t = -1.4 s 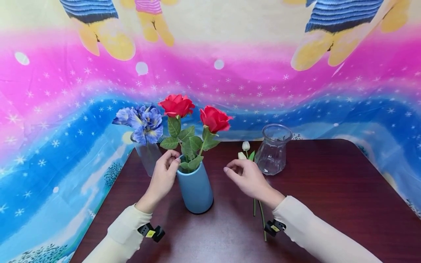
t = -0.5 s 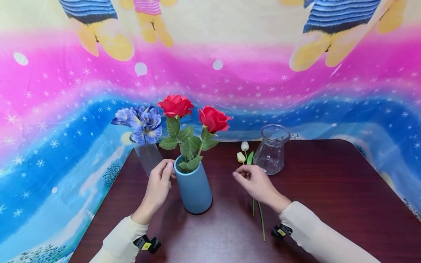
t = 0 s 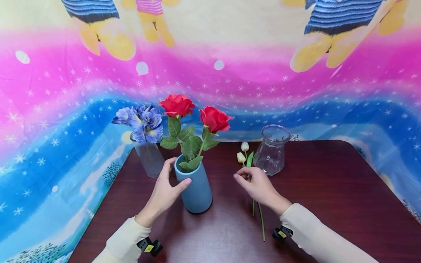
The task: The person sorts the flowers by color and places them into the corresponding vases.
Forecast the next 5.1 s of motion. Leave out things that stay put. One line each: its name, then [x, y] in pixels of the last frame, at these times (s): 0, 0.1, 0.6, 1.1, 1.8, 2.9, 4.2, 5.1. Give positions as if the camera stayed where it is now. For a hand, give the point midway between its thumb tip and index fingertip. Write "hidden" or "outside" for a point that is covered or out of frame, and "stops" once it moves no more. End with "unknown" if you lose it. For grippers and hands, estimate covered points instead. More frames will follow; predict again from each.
blue vase with red roses: [195, 186] [195, 186] [195, 185] [192, 183] [188, 166] [184, 152] [179, 149] [179, 150]
left hand: [187, 169] [189, 169] [193, 171] [191, 167] [186, 152] [184, 137] [175, 134] [173, 145]
right hand: [237, 177] [237, 177] [238, 179] [240, 178] [242, 178] [244, 178] [245, 178] [248, 180]

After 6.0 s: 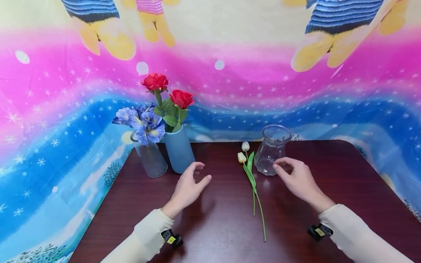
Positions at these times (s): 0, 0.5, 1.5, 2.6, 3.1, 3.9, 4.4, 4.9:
clear faceted glass vase: [272, 151] [272, 151] [272, 151] [281, 158] [292, 170] [296, 177] stops
left hand: [209, 171] [229, 181] [249, 184] [252, 189] [253, 192] [255, 201] stops
right hand: [276, 165] [289, 154] [278, 139] [286, 147] [299, 160] [304, 169] [304, 169] [321, 158]

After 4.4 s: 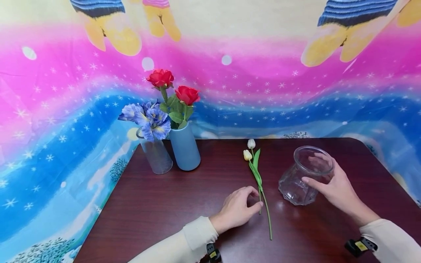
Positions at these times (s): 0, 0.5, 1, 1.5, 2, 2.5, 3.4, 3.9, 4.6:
pale yellow tulip: [260, 185] [260, 185] [260, 185] [260, 185] [260, 185] [259, 182] [261, 182] [262, 172] [267, 146]
left hand: [263, 201] [263, 200] [267, 198] [267, 201] [269, 204] [267, 204] [268, 198] [270, 191] [276, 167]
right hand: [313, 167] [330, 156] [322, 153] stops

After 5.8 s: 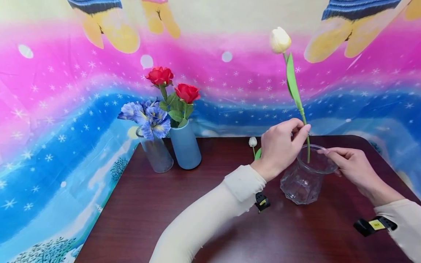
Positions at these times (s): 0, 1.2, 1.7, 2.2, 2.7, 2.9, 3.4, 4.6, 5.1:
pale yellow tulip: [301, 108] [312, 137] [310, 145] [310, 148] stops
white tulip: [257, 156] [257, 156] [257, 156] [257, 156] [257, 156] [257, 156] [257, 156] [257, 156] [253, 174]
left hand: [311, 129] [314, 156] [314, 158] [301, 149] [277, 150] [269, 153] [259, 162] [262, 177] [260, 176]

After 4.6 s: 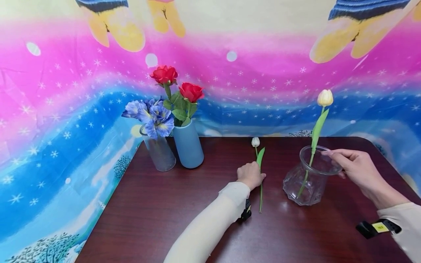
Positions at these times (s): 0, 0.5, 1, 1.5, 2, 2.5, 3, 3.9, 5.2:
white tulip: [261, 172] [260, 172] [259, 174] [260, 174] [260, 171] [262, 170] [263, 163] [267, 151] [292, 124]
left hand: [265, 177] [263, 176] [263, 179] [263, 176] [263, 174] [262, 174] [264, 170] [270, 159] [298, 131]

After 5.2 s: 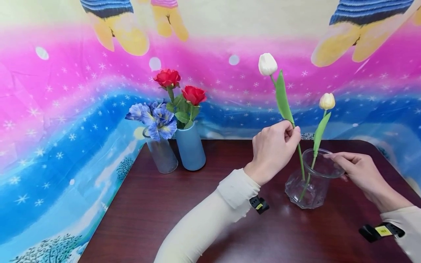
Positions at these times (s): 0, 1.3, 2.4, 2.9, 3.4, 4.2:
white tulip: [293, 127] [321, 130] [318, 146] [311, 145] [309, 154] [309, 154]
left hand: [300, 134] [323, 138] [320, 160] [321, 162] [320, 160] [306, 162]

